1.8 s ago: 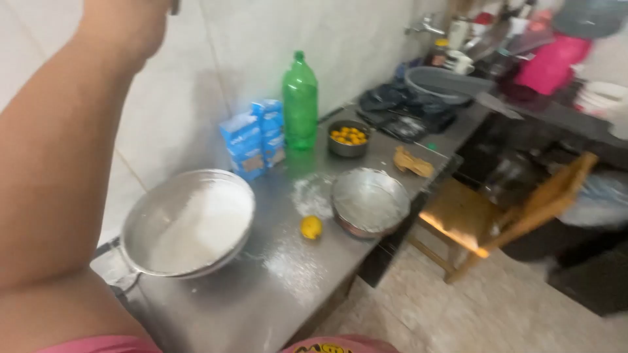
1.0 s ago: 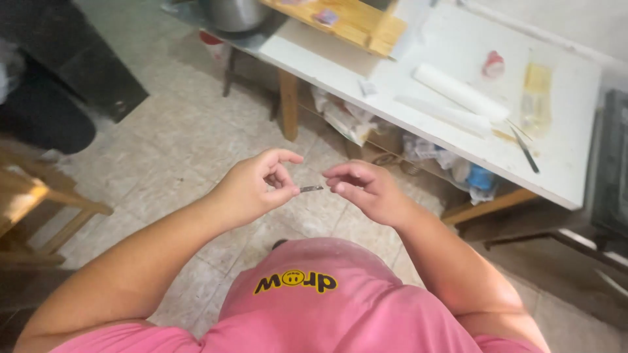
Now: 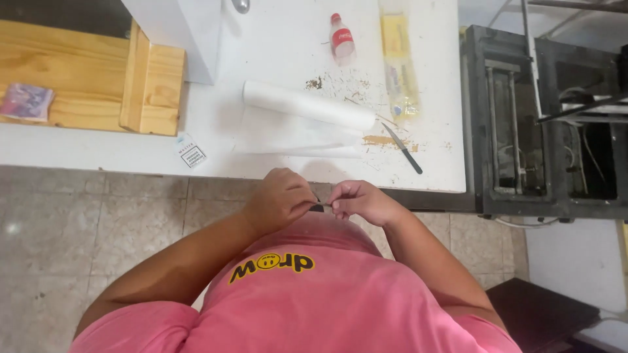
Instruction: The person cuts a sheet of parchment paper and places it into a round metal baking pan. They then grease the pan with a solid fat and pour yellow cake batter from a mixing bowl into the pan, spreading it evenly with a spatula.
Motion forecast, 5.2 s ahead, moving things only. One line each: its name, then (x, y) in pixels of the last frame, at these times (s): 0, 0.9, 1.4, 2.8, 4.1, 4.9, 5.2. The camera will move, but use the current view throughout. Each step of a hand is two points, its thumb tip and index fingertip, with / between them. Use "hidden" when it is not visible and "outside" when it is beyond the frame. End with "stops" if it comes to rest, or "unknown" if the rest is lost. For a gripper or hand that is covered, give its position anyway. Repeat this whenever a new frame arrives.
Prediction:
small thin metal blade: (322, 204) hidden hidden (337, 119) (306, 115) (285, 136) (278, 147)
white parchment paper roll: (309, 106) (309, 106) (309, 106) (309, 106) (304, 103) (296, 82) (296, 82)
larger white parchment sheet: (299, 135) (280, 145) (272, 147) (297, 149) (283, 181) (297, 137) (291, 131)
left hand: (315, 201)/(315, 197) (245, 137)/(253, 107) (242, 137)/(249, 105) (289, 170)/(288, 146) (258, 195)/(256, 196) (286, 161)/(284, 154) (259, 165)/(264, 138)
right hand: (334, 206)/(330, 206) (269, 128)/(256, 121) (266, 126)/(254, 121) (345, 125)/(341, 118) (315, 116)/(317, 117) (294, 143)/(293, 143) (288, 150)/(283, 147)

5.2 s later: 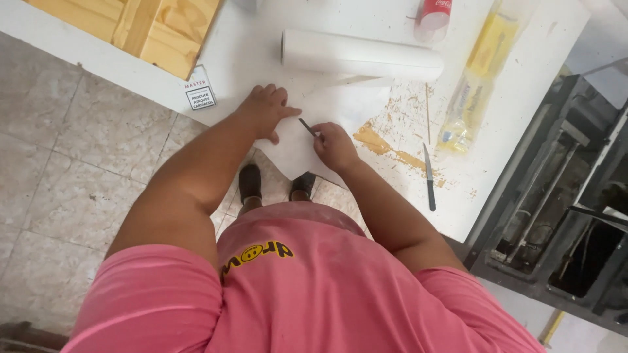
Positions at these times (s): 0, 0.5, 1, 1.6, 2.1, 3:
small thin metal blade: (308, 128) hidden hidden (311, 131) (342, 149) (323, 108)
small curved parchment piece: hidden hidden hidden hidden (292, 147) (249, 181)
larger white parchment sheet: (329, 113) (324, 115) (325, 116) (322, 121) (332, 118) (384, 111)
left hand: (278, 140)/(297, 112) (275, 140)/(295, 109) (276, 141)/(298, 104) (274, 140)/(298, 105) (274, 138)/(298, 104) (225, 189)/(218, 182)
right hand: (318, 137)/(313, 130) (304, 132)/(297, 116) (305, 129)/(298, 113) (323, 150)/(315, 134) (348, 161)/(342, 146) (338, 111)/(336, 108)

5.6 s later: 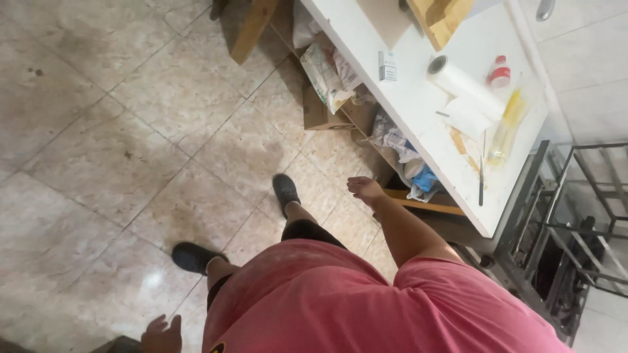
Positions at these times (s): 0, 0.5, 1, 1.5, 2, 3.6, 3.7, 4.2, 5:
small lump of pale solid fat: hidden hidden hidden hidden hidden (202, 95) (96, 83) hidden hidden
left hand: (178, 313)/(165, 317) (285, 243)/(265, 247) (295, 247)/(276, 244) (296, 247)/(276, 243) (296, 243)/(278, 241) outside outside unknown
right hand: (348, 185)/(349, 182) (342, 102)/(344, 104) (345, 96)/(346, 92) (320, 108)/(341, 107) (326, 106)/(340, 108) (154, 72)/(167, 76) (91, 89)/(76, 67) unknown

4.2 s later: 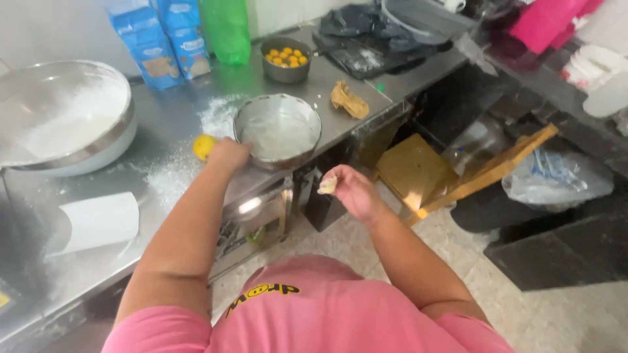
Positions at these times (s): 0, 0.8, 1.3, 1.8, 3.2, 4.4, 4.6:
round metal baking pan: (278, 130) (311, 100) (305, 91) (291, 60) (274, 67) (298, 112) (295, 113)
small lump of pale solid fat: (328, 184) (271, 102) hidden hidden hidden hidden hidden
left hand: (248, 147)/(235, 156) (267, 111)/(266, 85) (254, 86)/(256, 66) (283, 99)/(237, 73) (241, 85)/(230, 82) (258, 112)/(252, 91) (257, 109)/(253, 93)
right hand: (348, 175)/(329, 179) (283, 116)/(269, 102) (310, 158)/(288, 145) (286, 125)/(282, 121) (287, 122)/(280, 120) (314, 169)/(274, 134) (302, 146)/(280, 96)

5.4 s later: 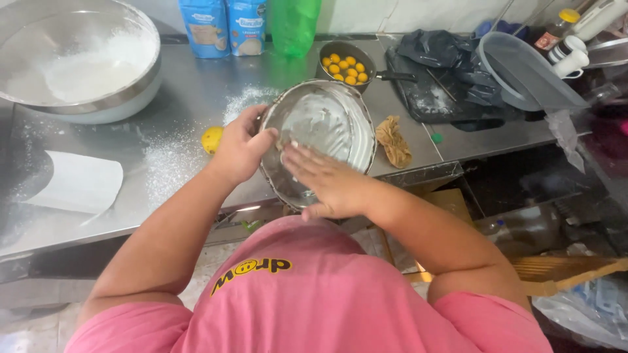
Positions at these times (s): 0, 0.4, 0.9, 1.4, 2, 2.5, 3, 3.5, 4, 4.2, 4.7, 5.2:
round metal baking pan: (317, 143) (307, 141) (306, 127) (300, 113) (312, 123) (319, 119) (303, 132) (298, 125) (299, 91) (325, 62) (313, 116) (314, 136)
left hand: (273, 131)/(275, 110) (266, 134)/(260, 108) (262, 140)/(246, 103) (259, 143)/(242, 100) (277, 148)/(253, 104) (276, 151)/(257, 109) (256, 130)/(251, 92) (259, 106)/(266, 89) (244, 26)/(251, 20) (286, 130)/(246, 60) (268, 118)/(259, 66) (281, 114)/(282, 76)
right hand: (301, 226)/(285, 158) (302, 212)/(295, 147) (280, 212)/(280, 149) (295, 194)/(301, 127) (296, 145)/(310, 86) (286, 123)/(314, 78) (309, 196)/(301, 128) (303, 198)/(287, 128) (315, 165)/(286, 147) (305, 149)/(285, 122) (294, 153)/(301, 77) (282, 202)/(258, 154)

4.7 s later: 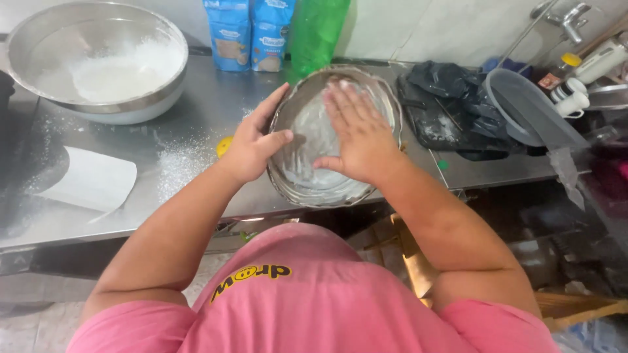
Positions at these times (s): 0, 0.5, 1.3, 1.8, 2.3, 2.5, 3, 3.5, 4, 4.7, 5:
round metal baking pan: (334, 136) (333, 155) (325, 148) (311, 142) (309, 139) (314, 142) (310, 136) (311, 125) (326, 106) (313, 115) (323, 105)
left hand: (290, 134)/(288, 85) (304, 132)/(308, 96) (297, 119)/(307, 87) (282, 119)/(290, 83) (277, 121)/(286, 85) (282, 123)/(288, 89) (272, 127)/(286, 79) (275, 131)/(266, 95) (277, 142)/(267, 98) (260, 116)/(271, 68) (282, 126)/(273, 71)
right hand: (312, 170)/(326, 99) (295, 216)/(277, 167) (299, 204)/(281, 152) (310, 193)/(299, 141) (297, 229)/(278, 169) (302, 183)/(303, 123) (340, 172)/(334, 113) (281, 213)/(279, 173) (319, 176)/(316, 147) (339, 165)/(327, 162) (357, 138)/(346, 114)

